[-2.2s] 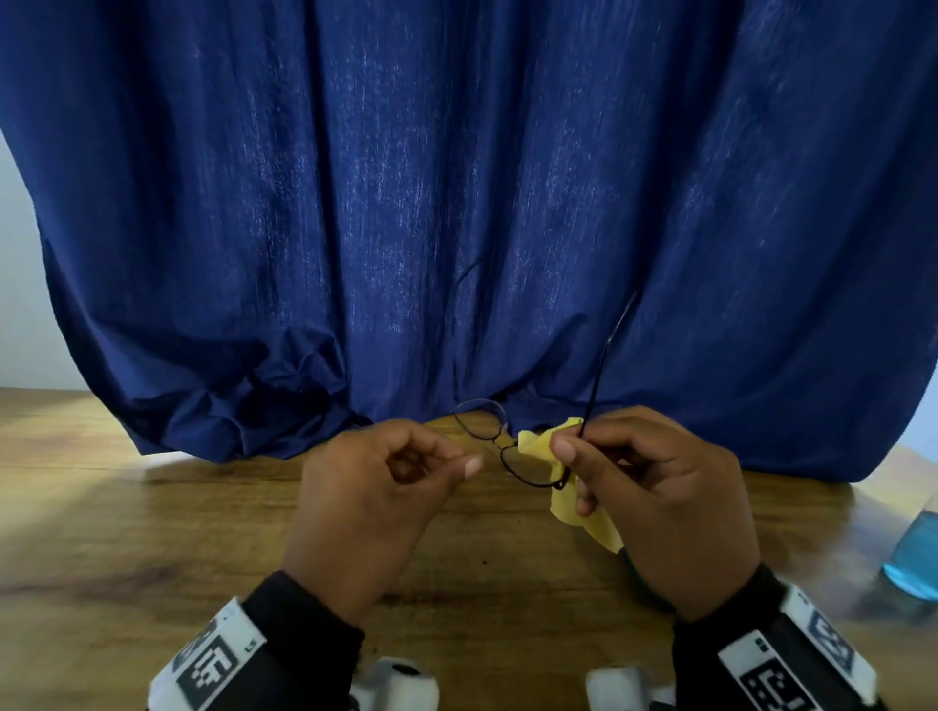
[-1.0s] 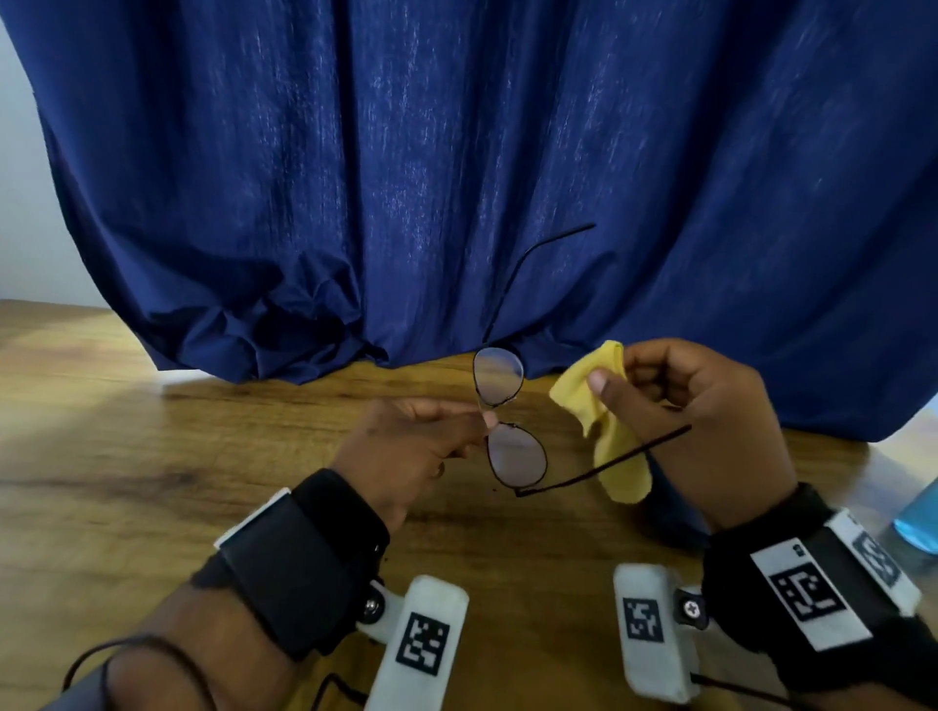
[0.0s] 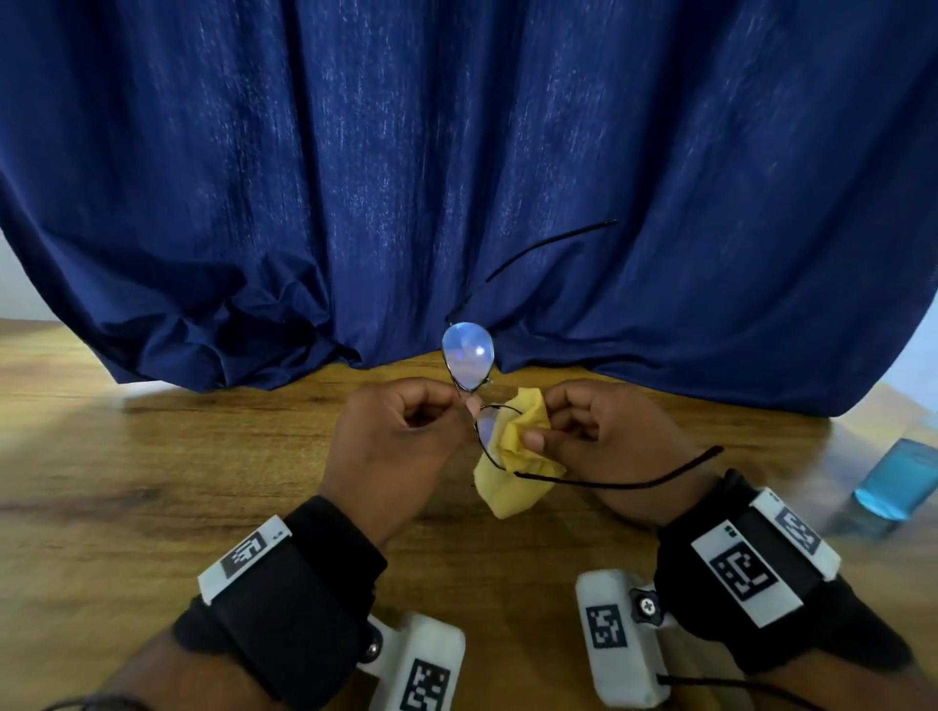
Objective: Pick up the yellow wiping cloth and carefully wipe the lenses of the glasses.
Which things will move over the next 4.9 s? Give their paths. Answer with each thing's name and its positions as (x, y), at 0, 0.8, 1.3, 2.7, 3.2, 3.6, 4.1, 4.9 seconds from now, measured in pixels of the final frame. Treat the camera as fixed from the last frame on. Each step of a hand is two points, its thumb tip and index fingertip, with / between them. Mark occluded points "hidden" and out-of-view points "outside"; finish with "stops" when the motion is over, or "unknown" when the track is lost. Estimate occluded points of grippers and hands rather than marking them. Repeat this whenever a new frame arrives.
thin black-framed glasses: (482, 396) (496, 401) (492, 404) (507, 406) (499, 406) (495, 407) (493, 408) (503, 412)
yellow wiping cloth: (516, 454) (519, 453) (518, 464) (522, 460) (525, 449) (525, 452) (521, 469) (523, 484)
left hand: (478, 400)/(483, 411) (491, 410)/(497, 415) (489, 412)/(493, 425) (497, 417)/(502, 416) (489, 419)/(493, 423) (484, 413)/(486, 418) (501, 416)/(503, 429) (500, 423)/(501, 433)
right hand: (516, 442)/(522, 418) (491, 453)/(514, 460) (505, 446)/(514, 448) (504, 430)/(498, 435) (499, 440)/(507, 439) (516, 432)/(505, 421) (508, 435)/(500, 437) (500, 470)/(513, 456)

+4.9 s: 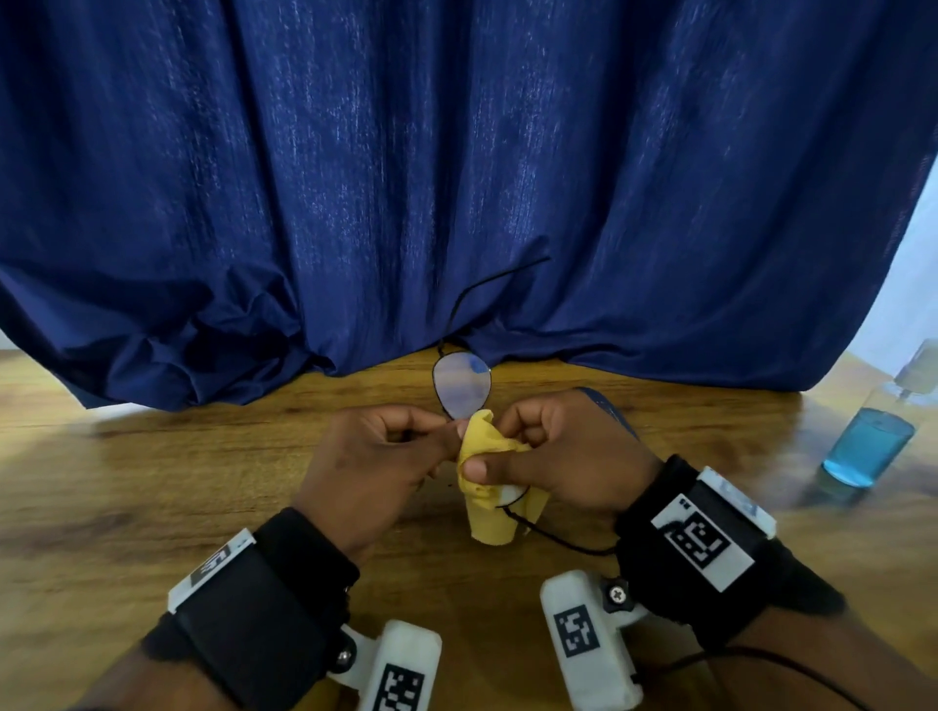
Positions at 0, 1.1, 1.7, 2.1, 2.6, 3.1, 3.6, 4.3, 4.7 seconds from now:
thin black-framed glasses: (469, 410) (461, 411) (467, 409) (457, 408) (458, 408) (457, 406) (475, 409) (471, 416) (465, 441)
yellow wiping cloth: (495, 481) (482, 478) (482, 496) (482, 497) (480, 494) (486, 485) (490, 494) (492, 495) (510, 488)
left hand: (465, 422)/(469, 431) (455, 419)/(454, 429) (456, 420)/(458, 429) (448, 412)/(449, 424) (446, 413)/(450, 429) (445, 412)/(453, 429) (462, 421)/(469, 433) (455, 421)/(461, 439) (449, 424)/(453, 443)
right hand: (472, 468)/(484, 453) (459, 497)/(475, 469) (447, 483)/(457, 477) (472, 496)/(459, 468) (467, 481)/(455, 461) (468, 451)/(459, 453) (457, 457)/(469, 473) (456, 461)/(468, 476) (476, 428)/(486, 431)

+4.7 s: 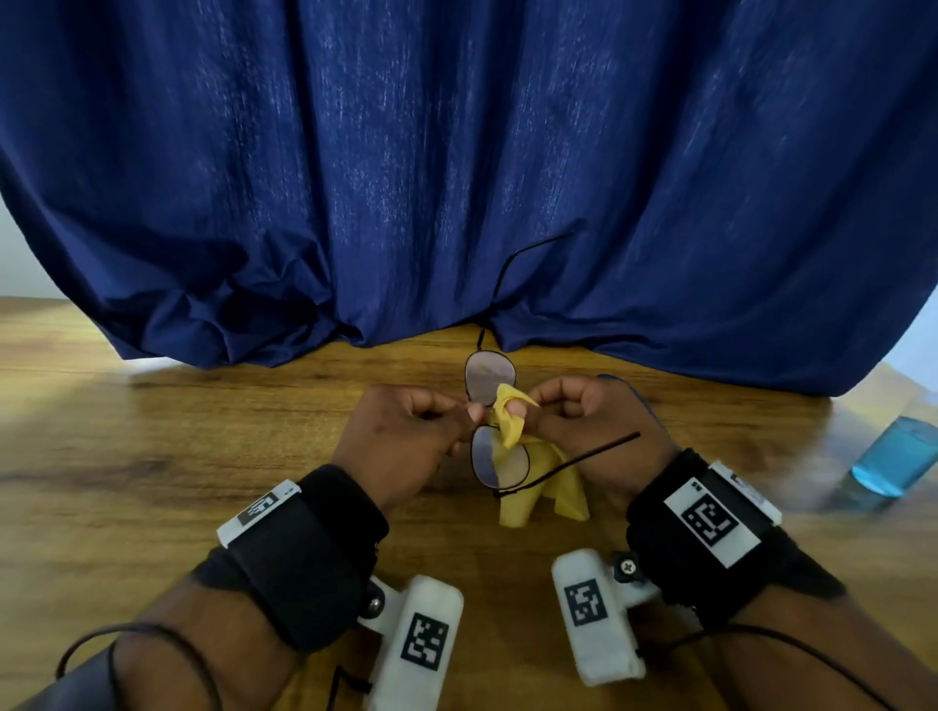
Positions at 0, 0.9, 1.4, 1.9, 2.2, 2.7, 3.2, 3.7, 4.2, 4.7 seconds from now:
thin black-framed glasses: (494, 416) (525, 461) (526, 459) (513, 459) (508, 463) (499, 461) (515, 453) (514, 451) (493, 458) (500, 429)
yellow wiping cloth: (535, 466) (536, 421) (536, 430) (541, 434) (540, 441) (531, 433) (526, 416) (533, 413) (532, 437) (535, 417)
left hand: (479, 399)/(481, 418) (512, 424)/(508, 443) (514, 427)/(512, 446) (502, 427)/(512, 440) (502, 432)/(516, 443) (496, 427)/(511, 441) (504, 428)/(518, 437) (504, 431)/(520, 444) (494, 423)/(506, 445) (493, 404)/(500, 425)
right hand: (505, 404)/(514, 409) (506, 402)/(533, 378) (500, 400)/(520, 418) (517, 423)/(521, 400) (515, 415)/(520, 394) (509, 421)/(512, 373) (519, 406)/(526, 354) (529, 380)/(530, 353) (503, 429)/(520, 367) (510, 410)/(532, 364)

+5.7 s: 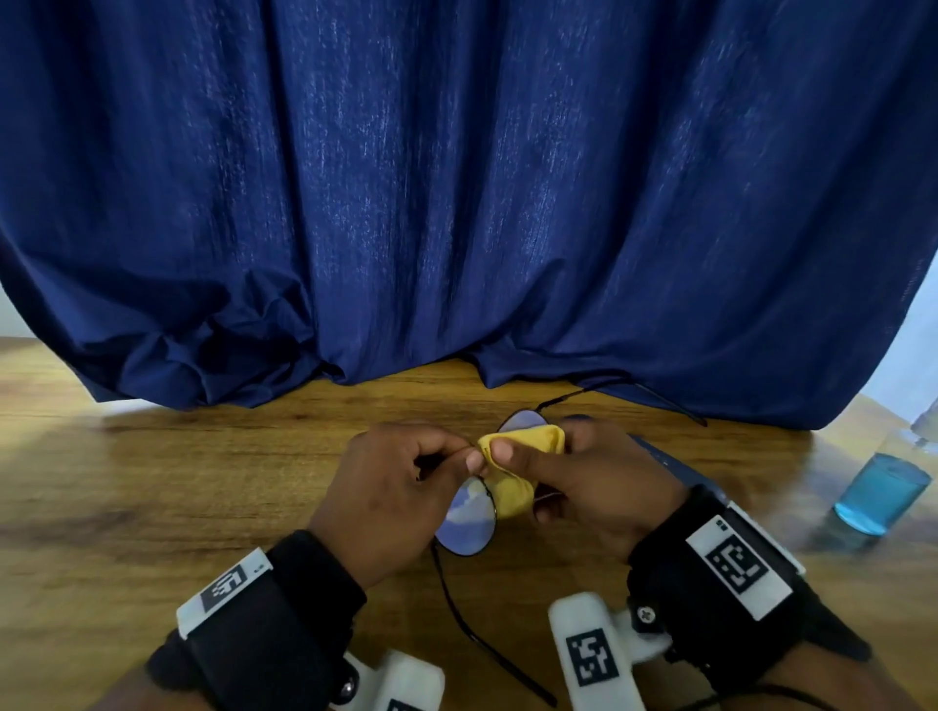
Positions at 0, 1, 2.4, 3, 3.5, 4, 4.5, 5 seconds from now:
thin black-framed glasses: (481, 484) (483, 462) (473, 492) (476, 497) (476, 483) (481, 494) (473, 490) (481, 496)
yellow wiping cloth: (519, 463) (515, 468) (514, 462) (507, 429) (502, 439) (521, 446) (520, 456) (524, 457)
left hand: (475, 453)/(487, 467) (471, 442)/(480, 455) (473, 458)/(490, 463) (476, 464)/(489, 481) (467, 460)/(483, 478) (477, 473)/(490, 497) (467, 464)/(480, 485) (476, 468)/(489, 489)
right hand: (488, 445)/(492, 464) (501, 428)/(527, 530) (479, 470)/(495, 466) (473, 447)/(495, 441) (507, 437)/(490, 436) (493, 431)/(506, 451) (510, 463)/(501, 450) (512, 433)/(504, 454)

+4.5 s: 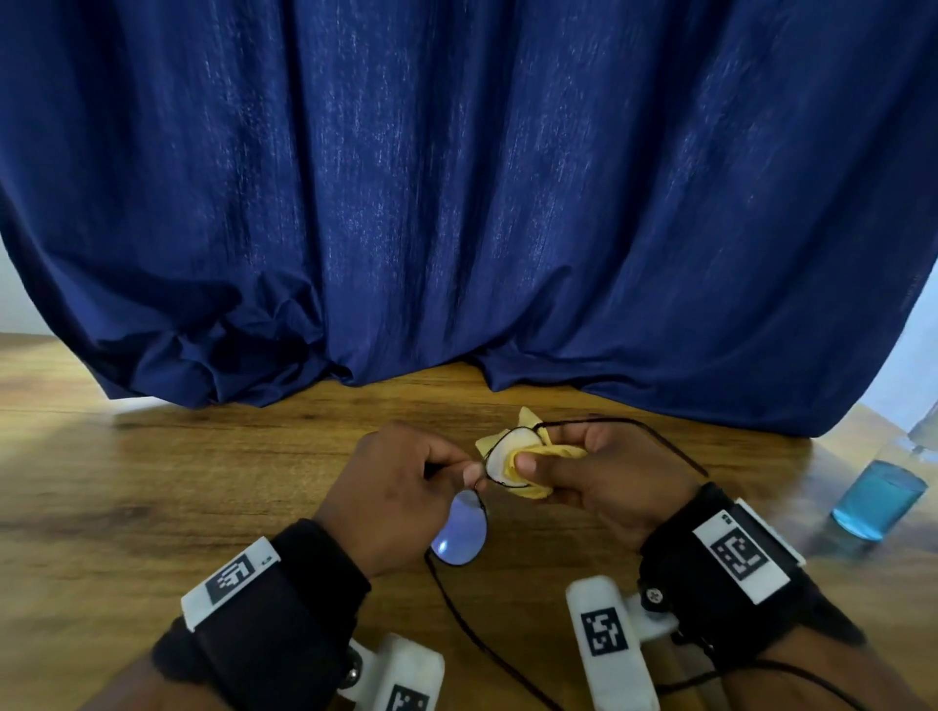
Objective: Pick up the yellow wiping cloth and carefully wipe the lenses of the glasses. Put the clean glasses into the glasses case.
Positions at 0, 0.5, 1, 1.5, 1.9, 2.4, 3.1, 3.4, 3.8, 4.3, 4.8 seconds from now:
thin black-framed glasses: (482, 490) (490, 500) (477, 479) (487, 491) (469, 489) (456, 463) (464, 562) (441, 504) (345, 387) (474, 363) (492, 370)
yellow wiping cloth: (528, 457) (532, 458) (547, 463) (528, 465) (540, 451) (612, 405) (834, 593) (835, 587) (838, 578) stops
left hand: (476, 465)/(489, 485) (484, 468)/(497, 489) (471, 459)/(481, 481) (486, 467)/(501, 486) (477, 465)/(492, 481) (454, 445)/(466, 467) (469, 466)/(471, 488) (449, 431)/(456, 449) (411, 399)/(418, 417) (385, 377)/(414, 423) (402, 385)/(406, 369)
right hand: (518, 464)/(509, 452) (520, 435)/(512, 455) (516, 456)/(528, 464) (504, 448)/(505, 464) (507, 456)/(506, 448) (584, 390)/(592, 407) (799, 555)/(832, 557) (680, 523)/(697, 529) (474, 424)/(494, 431) (565, 375)/(570, 363) (561, 386)/(570, 373)

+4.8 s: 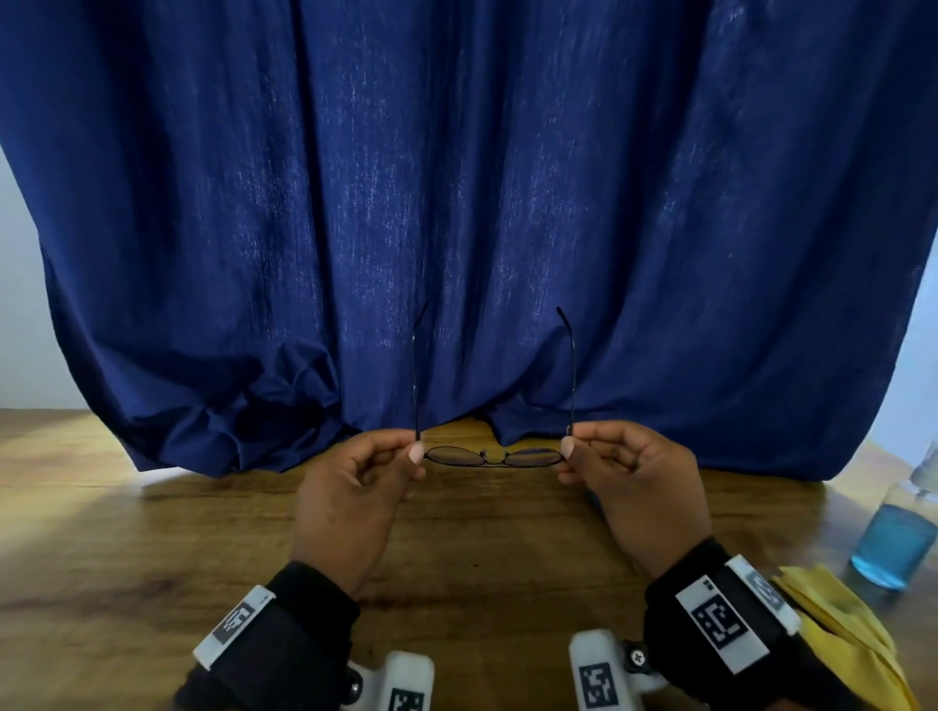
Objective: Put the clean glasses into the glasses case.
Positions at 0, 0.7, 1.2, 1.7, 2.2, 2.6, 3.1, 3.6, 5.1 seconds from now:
thin black-framed glasses: (494, 456) (475, 473) (481, 558) (486, 557) (486, 557) (486, 557) (486, 557) (486, 557) (456, 549)
dark blue glasses case: (655, 547) (655, 547) (655, 547) (640, 529) (627, 514) (575, 485) (481, 449) (509, 474) (380, 414)
left hand: (416, 451)/(419, 435) (409, 460)/(430, 450) (420, 535)/(417, 550) (409, 497)/(409, 524) (428, 465)/(447, 479) (505, 528)/(501, 432) (504, 506)/(498, 431) (473, 482)/(469, 436) (403, 437)/(320, 356)
right hand: (565, 445)/(573, 432) (552, 466)/(540, 459) (548, 524)/(544, 533) (584, 480)/(578, 492) (608, 533)/(633, 479) (566, 438)/(559, 444) (521, 493)/(512, 439) (524, 488)/(511, 441) (470, 529)/(469, 540)

